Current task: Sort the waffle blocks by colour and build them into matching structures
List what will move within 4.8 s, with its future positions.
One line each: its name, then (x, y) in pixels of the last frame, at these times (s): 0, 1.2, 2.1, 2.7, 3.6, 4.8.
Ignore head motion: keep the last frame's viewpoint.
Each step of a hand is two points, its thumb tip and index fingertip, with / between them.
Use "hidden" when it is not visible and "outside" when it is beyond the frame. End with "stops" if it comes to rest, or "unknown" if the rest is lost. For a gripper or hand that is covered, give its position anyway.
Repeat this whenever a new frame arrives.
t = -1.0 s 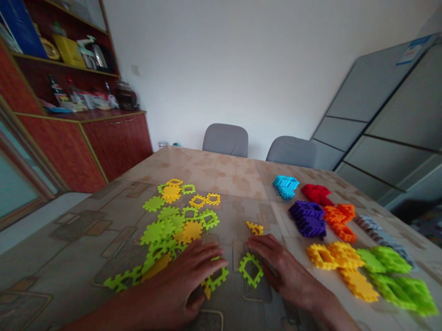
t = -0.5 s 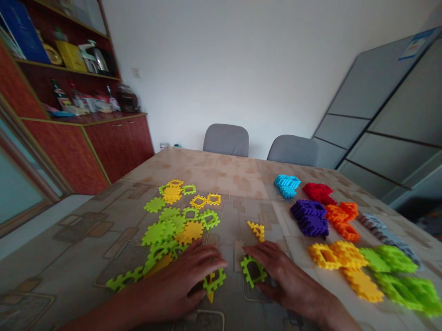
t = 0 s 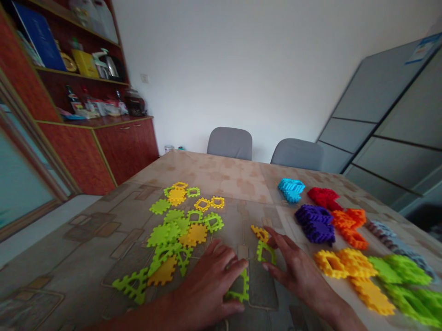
green square frame block: (266, 254) (235, 274) stops
green square frame block: (238, 284) (234, 277) stops
left hand: (243, 319)/(249, 266) (187, 233)/(193, 222) (191, 236)/(198, 228) (201, 240)/(207, 222) (194, 243)/(218, 229) (207, 224)/(216, 210)
right hand: (267, 262)/(263, 228) (237, 299)/(226, 254) (232, 299)/(226, 251) (255, 258)/(242, 246) (250, 290)/(238, 251) (244, 305)/(230, 252)

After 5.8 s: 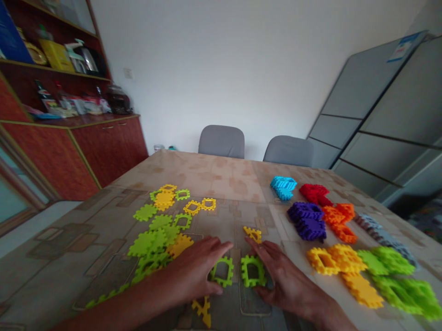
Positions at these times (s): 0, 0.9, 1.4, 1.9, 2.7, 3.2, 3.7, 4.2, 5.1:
green square frame block: (253, 270) (233, 281) (251, 277) (251, 277) (251, 277) hidden hidden hidden hidden
green square frame block: (222, 271) (233, 278) (251, 273) (251, 273) hidden hidden hidden hidden hidden
green square frame block: (182, 221) (184, 221) (189, 222) (231, 264) (250, 276) stops
green square frame block: (155, 195) (155, 195) (155, 195) (155, 195) (154, 197) (154, 198) (159, 194) (177, 193) (205, 245)
yellow solid square block: (164, 200) (164, 200) (164, 200) (164, 200) (164, 200) (164, 200) (167, 206) (179, 208) (191, 220)
left hand: (218, 296)/(233, 249) (183, 228)/(195, 211) (191, 228)/(196, 218) (224, 274)/(233, 252) (168, 190)/(166, 186) (165, 200)/(164, 197) (164, 193)/(164, 187) (179, 187)/(180, 186) (200, 265)/(218, 234)
right hand: (263, 292)/(245, 240) (245, 300)/(225, 249) (261, 298)/(246, 244) (245, 291)/(242, 240) (263, 295)/(247, 245) (256, 305)/(242, 251) (256, 304)/(242, 251) (255, 283)/(247, 247) (256, 273)/(246, 248)

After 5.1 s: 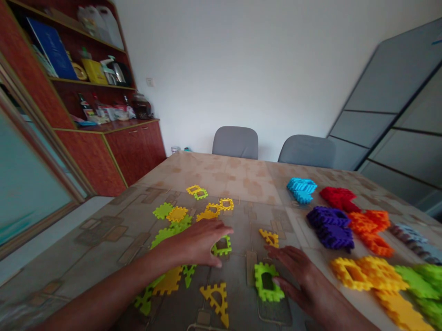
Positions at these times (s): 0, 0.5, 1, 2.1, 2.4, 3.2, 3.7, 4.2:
green square frame block: (221, 245) (244, 264) (269, 282) (266, 279) (266, 279) hidden hidden hidden
green square frame block: (201, 194) (201, 194) (201, 194) (201, 193) (202, 196) (262, 278) stops
green solid square block: (164, 240) (164, 240) (164, 240) (164, 240) (164, 240) (164, 240) (170, 237) (176, 234)
left hand: (217, 263)/(233, 234) (233, 277)/(266, 247) (257, 284)/(297, 278) (204, 197)/(208, 190) (208, 199)/(210, 193) (249, 276)/(296, 278) (223, 234)/(243, 224) (181, 238)/(188, 225)
right hand: (274, 278)/(263, 250) (295, 250)/(281, 236) (298, 246)/(285, 233) (274, 283)/(263, 247) (273, 276)/(262, 249) (300, 247)/(294, 221) (290, 262)/(282, 233) (275, 302)/(251, 255)

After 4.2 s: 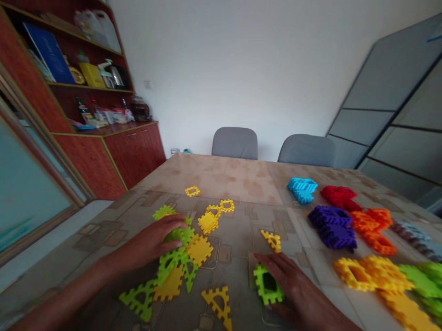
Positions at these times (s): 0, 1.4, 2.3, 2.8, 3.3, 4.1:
green square frame block: (268, 281) (268, 281) (274, 280) (274, 281) (273, 281) (314, 294)
green solid square block: (173, 235) (131, 251) (131, 251) (131, 251) hidden hidden
green solid square block: (177, 237) (148, 254) (148, 254) (148, 254) (148, 254) hidden
left hand: (181, 241)/(188, 227) (252, 323)/(259, 255) (255, 301)/(270, 257) (255, 307)/(266, 256) (255, 298)/(268, 249) (291, 309)/(307, 259)
right hand: (278, 304)/(253, 257) (299, 328)/(278, 261) (289, 317)/(268, 250) (283, 312)/(269, 271) (286, 313)/(267, 251) outside/(309, 257)

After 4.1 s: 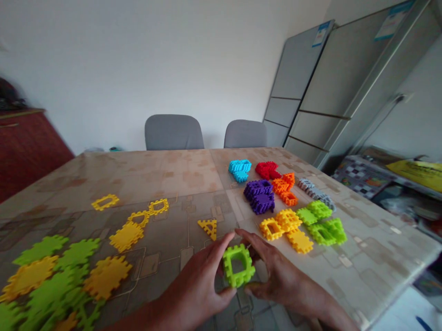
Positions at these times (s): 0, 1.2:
green square frame block: (238, 265) (333, 226)
left hand: (222, 287)/(234, 235) (333, 235)/(326, 217)
right hand: (250, 291)/(234, 233) (353, 232)/(347, 231)

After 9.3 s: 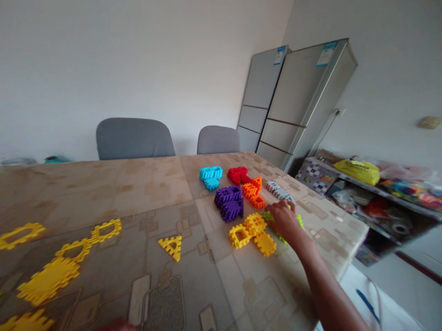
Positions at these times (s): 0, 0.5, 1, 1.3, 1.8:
right hand: (272, 218)/(266, 215) (272, 210)/(268, 209) (181, 281)/(168, 290) outside outside

